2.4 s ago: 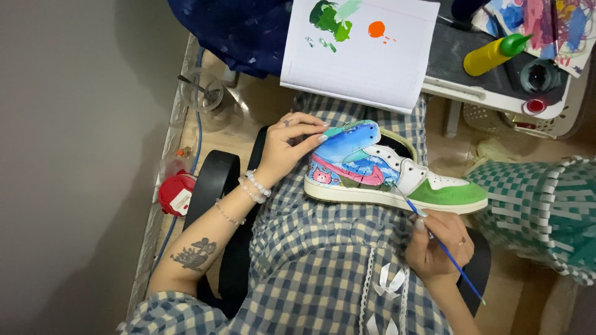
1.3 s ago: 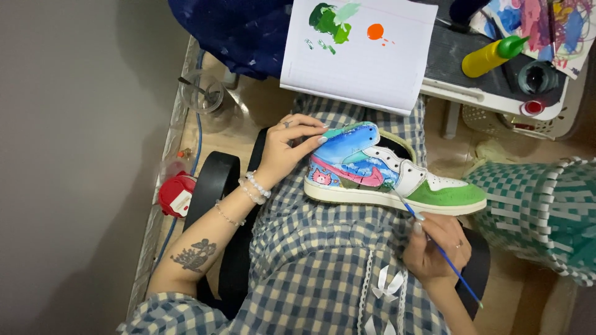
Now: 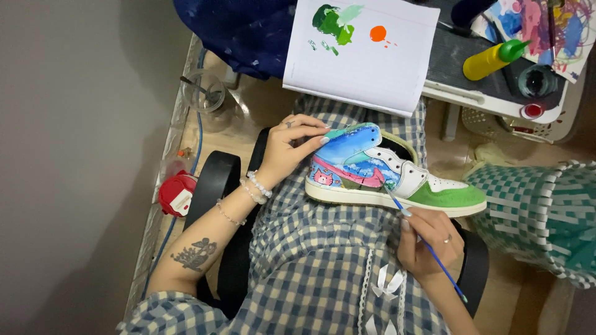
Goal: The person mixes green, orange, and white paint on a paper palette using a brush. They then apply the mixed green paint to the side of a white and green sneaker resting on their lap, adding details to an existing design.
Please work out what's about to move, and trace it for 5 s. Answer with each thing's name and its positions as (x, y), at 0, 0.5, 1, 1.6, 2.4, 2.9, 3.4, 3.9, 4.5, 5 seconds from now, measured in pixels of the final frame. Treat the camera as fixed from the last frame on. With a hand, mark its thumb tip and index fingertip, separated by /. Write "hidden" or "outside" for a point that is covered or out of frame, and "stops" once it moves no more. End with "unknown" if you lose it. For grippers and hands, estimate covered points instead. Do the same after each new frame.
blue paintbrush: (426, 244) (422, 244) (421, 242) (423, 239) (423, 235) (430, 239) (429, 237) (428, 239) (440, 234) (437, 236)
right hand: (407, 223)/(405, 217) (402, 223)/(401, 217) (401, 221)/(401, 215) (404, 221)/(403, 213) (403, 214)/(402, 208) (410, 220)/(410, 212) (410, 220)/(408, 212) (410, 222)/(407, 212) (420, 215)/(418, 209) (420, 218)/(420, 210)

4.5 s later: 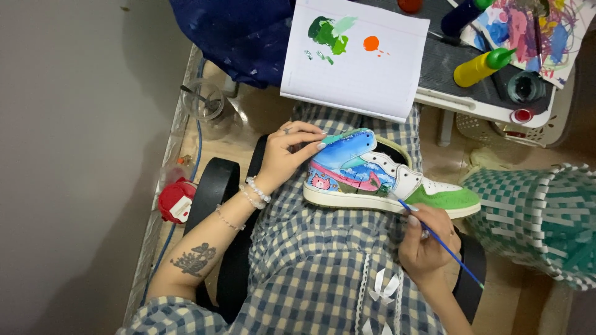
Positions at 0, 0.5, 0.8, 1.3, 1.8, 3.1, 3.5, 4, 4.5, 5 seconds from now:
blue paintbrush: (435, 236) (432, 239) (432, 236) (438, 241) (473, 230) outside outside (402, 30) (388, 23) (391, 22)
right hand: (415, 218)/(413, 212) (415, 221)/(415, 213) (412, 218)/(412, 209) (421, 224)/(420, 214) (437, 199)/(435, 201) outside outside (383, 29)/(376, 37) (365, 25)/(358, 31) (370, 27)/(367, 31)

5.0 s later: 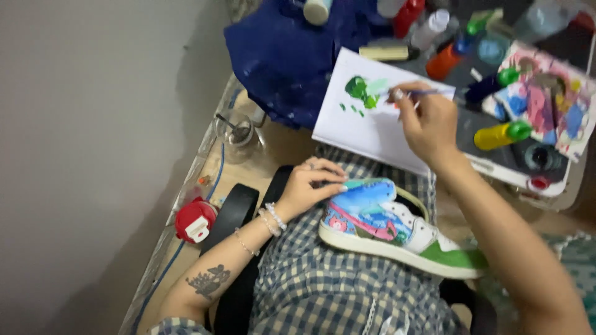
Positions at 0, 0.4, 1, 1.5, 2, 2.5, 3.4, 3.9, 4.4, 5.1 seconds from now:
blue paintbrush: (419, 92) (417, 104) (458, 297) (451, 301) (454, 304) (435, 291) (436, 292) (429, 295) (431, 296) (420, 287)
right hand: (400, 94)/(396, 96) (402, 102)/(395, 100) (440, 280)/(438, 272) (430, 278)/(431, 269) (435, 282)/(434, 274) (414, 269)/(414, 260) (414, 266)/(414, 259) (408, 274)/(406, 265) (411, 274)/(410, 267) (401, 268)/(399, 259)

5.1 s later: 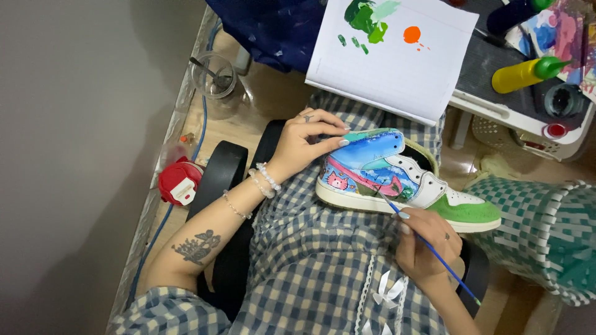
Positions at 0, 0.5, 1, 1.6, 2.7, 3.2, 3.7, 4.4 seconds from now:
blue paintbrush: (427, 246) (421, 245) (419, 242) (423, 242) (477, 134) (446, 250) (441, 243) (436, 239)
right hand: (407, 227)/(405, 217) (398, 223)/(394, 213) (396, 219)/(393, 211) (401, 220)/(397, 210) (455, 123)/(452, 123) (419, 223)/(416, 213) (417, 219)/(414, 211) (409, 213)/(407, 205)

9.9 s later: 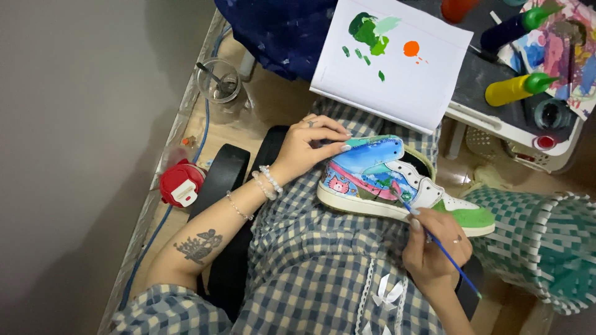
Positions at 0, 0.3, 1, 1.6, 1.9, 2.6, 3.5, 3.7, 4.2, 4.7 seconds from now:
blue paintbrush: (437, 242) (431, 248) (433, 243) (431, 244) (437, 247) (430, 248) (425, 247) (423, 246) (424, 247) (436, 249)
right hand: (418, 221)/(414, 213) (412, 226)/(407, 218) (413, 221)/(410, 214) (410, 219)/(406, 215) (418, 223)/(413, 215) (408, 225)/(404, 215) (408, 228)/(402, 218) (402, 226)/(400, 219) (405, 226)/(401, 218) (414, 224)/(410, 217)

